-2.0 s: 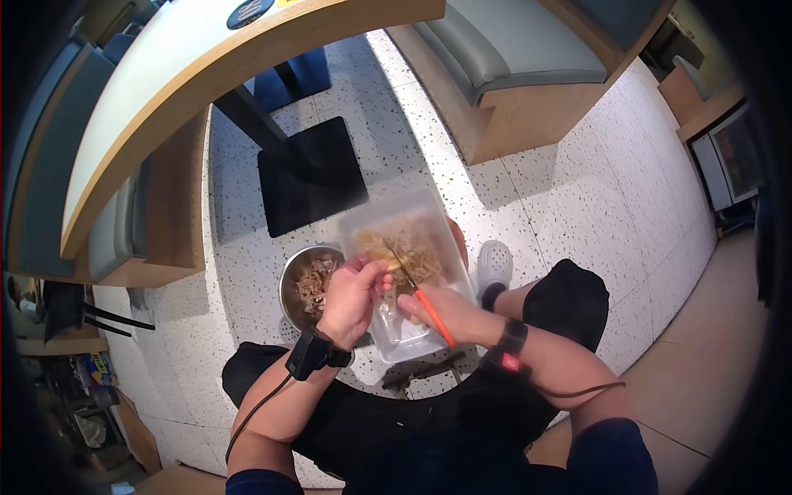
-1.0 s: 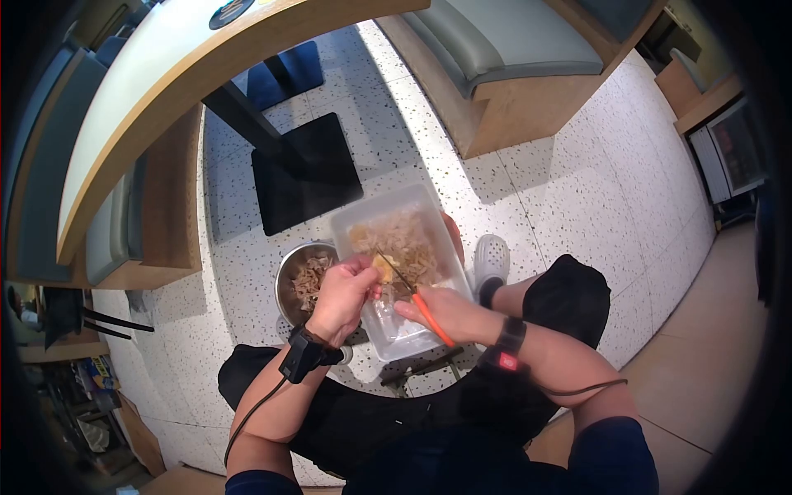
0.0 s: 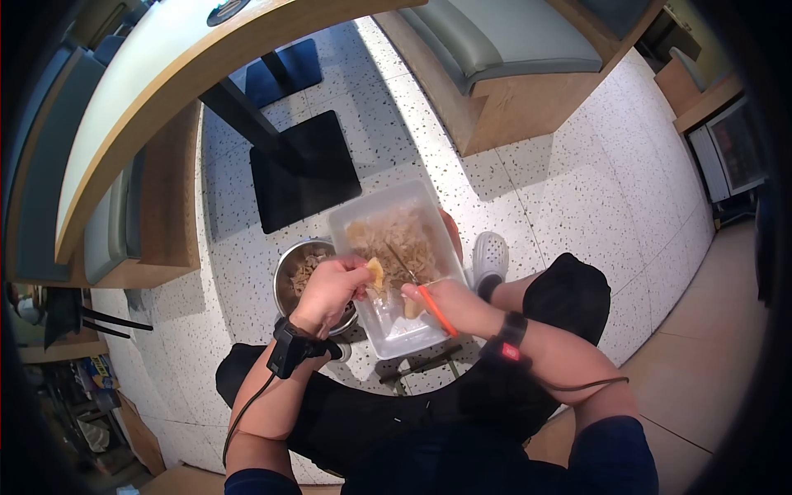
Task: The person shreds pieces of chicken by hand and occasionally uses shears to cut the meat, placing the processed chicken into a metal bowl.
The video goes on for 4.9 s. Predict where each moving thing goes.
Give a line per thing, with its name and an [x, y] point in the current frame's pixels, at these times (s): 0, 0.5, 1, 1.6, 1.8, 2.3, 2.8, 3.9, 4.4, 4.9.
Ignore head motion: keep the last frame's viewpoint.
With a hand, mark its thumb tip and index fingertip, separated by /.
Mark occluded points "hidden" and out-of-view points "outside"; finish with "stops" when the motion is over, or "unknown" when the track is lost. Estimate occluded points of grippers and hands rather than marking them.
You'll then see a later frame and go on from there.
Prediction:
small yellow piece of chicken skin: [375, 271] [381, 271] [379, 275] [383, 279] [386, 283] [378, 260] stops
left hand: [372, 273]/[374, 274] [379, 271]/[378, 268] [371, 272]/[372, 271] [378, 277]/[377, 276] [382, 282]/[382, 281] [370, 258]/[369, 253] [380, 261]/[384, 260] [373, 263]/[371, 254] [378, 268]/[377, 262] [376, 260]/[379, 263]
right hand: [403, 290]/[424, 310] [395, 313]/[426, 313] [397, 308]/[431, 320] [397, 303]/[423, 325] [399, 291]/[422, 314] [394, 308]/[421, 316] [398, 301]/[421, 315] [395, 312]/[427, 306] [398, 303]/[427, 310] [396, 302]/[420, 312]

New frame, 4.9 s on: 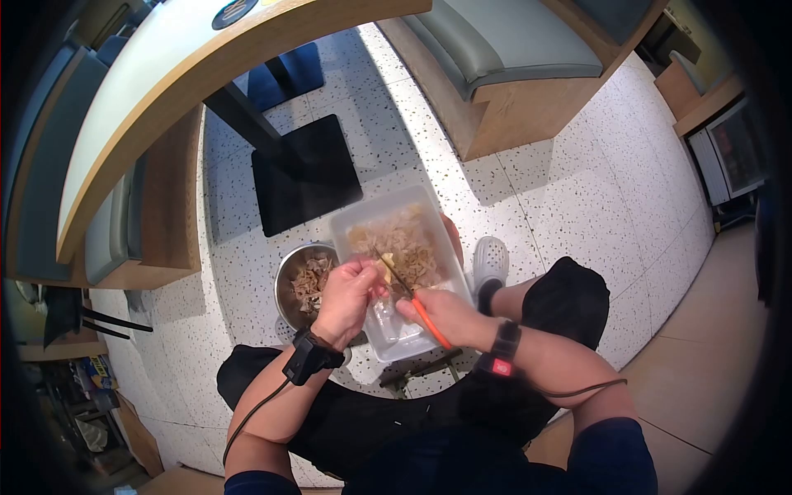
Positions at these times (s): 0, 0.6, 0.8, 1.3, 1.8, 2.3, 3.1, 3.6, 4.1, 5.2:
orange-handled kitchen shears: [412, 297] [413, 298] [418, 289] [414, 294] [414, 296] [414, 297] [443, 260] [454, 252] [451, 247] [398, 300]
chicken wing piece with pale skin: hidden hidden [419, 307] [419, 307] [419, 307] [419, 307] [419, 307] [440, 289] [385, 286] [361, 279]
left hand: [379, 265]/[381, 267] [381, 272]/[382, 272] [380, 275]/[384, 272] [379, 267]/[376, 262] [381, 268]/[382, 265] [383, 271]/[381, 269] [408, 297]/[404, 291] [421, 299]/[407, 297] [361, 262]/[366, 282] [355, 261]/[356, 270]
right hand: [398, 306]/[422, 316] [398, 305]/[419, 320] [403, 294]/[424, 317] [396, 314]/[428, 308] [401, 304]/[426, 314] [401, 304]/[423, 320] [427, 265]/[441, 291] [438, 263]/[464, 271] [447, 267]/[469, 261] [405, 298]/[415, 290]

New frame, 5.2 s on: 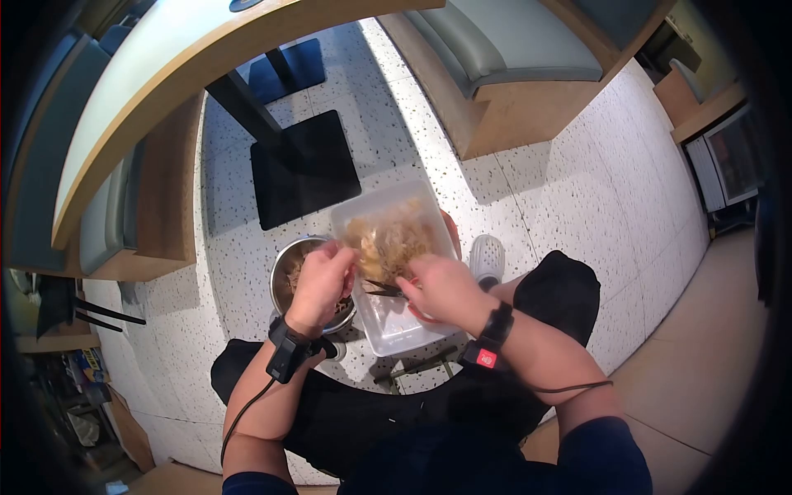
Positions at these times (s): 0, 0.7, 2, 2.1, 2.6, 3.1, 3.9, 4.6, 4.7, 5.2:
chicken wing piece with pale skin: [369, 261] [381, 254] [405, 242] [405, 246] [381, 229] [371, 260] [375, 272] [374, 254] [376, 239] [377, 219]
left hand: [356, 251]/[356, 260] [365, 270]/[373, 242] [408, 273]/[392, 279] [408, 275]/[393, 278] [374, 259]/[356, 265] [360, 275]/[357, 272] [370, 283]/[356, 277] [382, 270]/[371, 272] [389, 257]/[380, 261] [373, 228]/[368, 222]
right hand: [405, 290]/[414, 282] [391, 275]/[398, 255] [402, 208]/[401, 237] [413, 196]/[401, 227] [386, 233]/[399, 211] [385, 269]/[375, 244] [382, 281]/[395, 272] [379, 261]/[372, 282] [388, 240]/[378, 267] [390, 219]/[388, 255]

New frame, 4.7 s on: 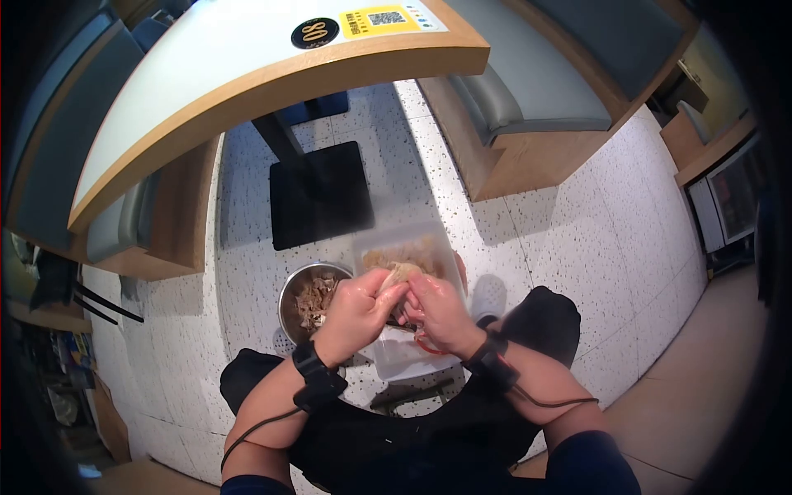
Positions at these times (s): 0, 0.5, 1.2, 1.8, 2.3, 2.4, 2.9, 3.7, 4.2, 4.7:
chicken wing piece with pale skin: [400, 273] [402, 256] [395, 274] [398, 257] [400, 244] [402, 245] [393, 260] [432, 274] [420, 268] [399, 261]
thin chicken wing tip: hidden hidden hidden hidden hidden hidden [362, 216] [324, 218] [399, 342] [399, 342]
left hand: [411, 290]/[401, 293] [397, 263]/[392, 257] [385, 285]/[378, 284] [397, 280]/[390, 282] [397, 235]/[386, 235] [395, 231]/[385, 229] [362, 221]/[365, 229] [320, 224]/[327, 227] [406, 285]/[405, 265] [398, 274]/[396, 263]
right hand: [409, 275]/[397, 298] [412, 256]/[407, 288] [394, 287]/[412, 290] [400, 282]/[408, 288] [396, 260]/[399, 265] [397, 259]/[397, 263] [389, 267]/[395, 278] [422, 293]/[435, 303] [423, 283]/[417, 278] [404, 272]/[406, 271]

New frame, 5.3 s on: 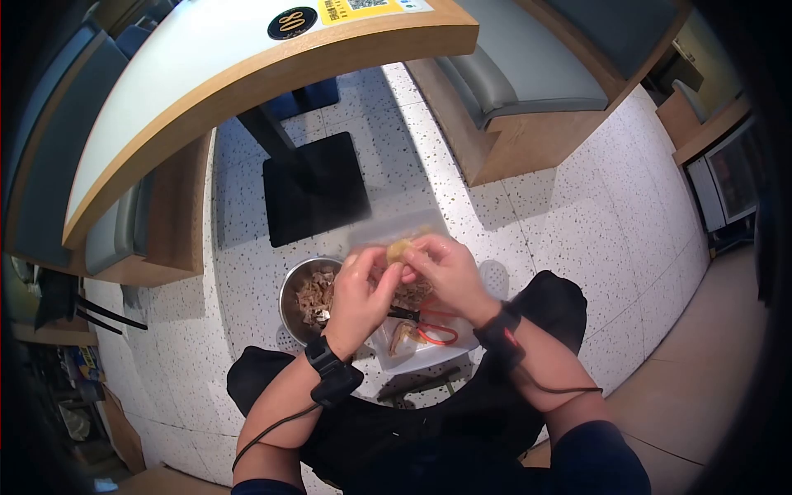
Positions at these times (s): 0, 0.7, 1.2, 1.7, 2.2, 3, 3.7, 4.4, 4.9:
chicken wing piece with pale skin: [398, 251] [403, 259] [406, 257] [409, 257] [413, 258] [408, 261] stops
left hand: [392, 264]/[385, 247] [401, 281]/[405, 256] [406, 287]/[398, 252] [407, 286]/[402, 259] [405, 284]/[410, 259] [404, 285]/[409, 262] [405, 287]/[419, 274] [397, 276]/[401, 249] [402, 283]/[402, 248]
right hand: [407, 255]/[400, 254] [405, 263]/[407, 246] [403, 273]/[408, 252] [403, 275]/[408, 260] [409, 273]/[408, 267] [404, 281]/[406, 268] [406, 283]/[413, 274] [404, 274]/[392, 272] [405, 278]/[400, 288]

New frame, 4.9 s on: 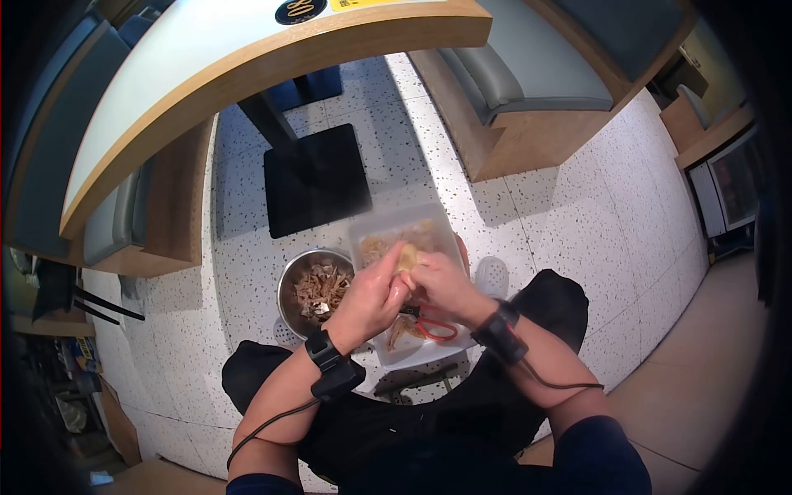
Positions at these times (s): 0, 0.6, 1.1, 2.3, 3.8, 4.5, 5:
chicken wing piece with pale skin: [407, 257] [412, 258] [410, 289] [419, 277] [405, 294] [409, 272] [388, 269]
left hand: [405, 278]/[405, 242] [403, 280]/[418, 258] [388, 299]/[408, 288] [361, 270]/[364, 271] [394, 299]/[389, 292] [397, 278]/[404, 295] [377, 274]/[381, 272]
right hand: [407, 272]/[402, 283] [405, 253]/[411, 287] [407, 283]/[430, 316] [424, 273]/[416, 279] [414, 297]/[412, 301] [415, 274]/[408, 283] [429, 285]/[434, 281]

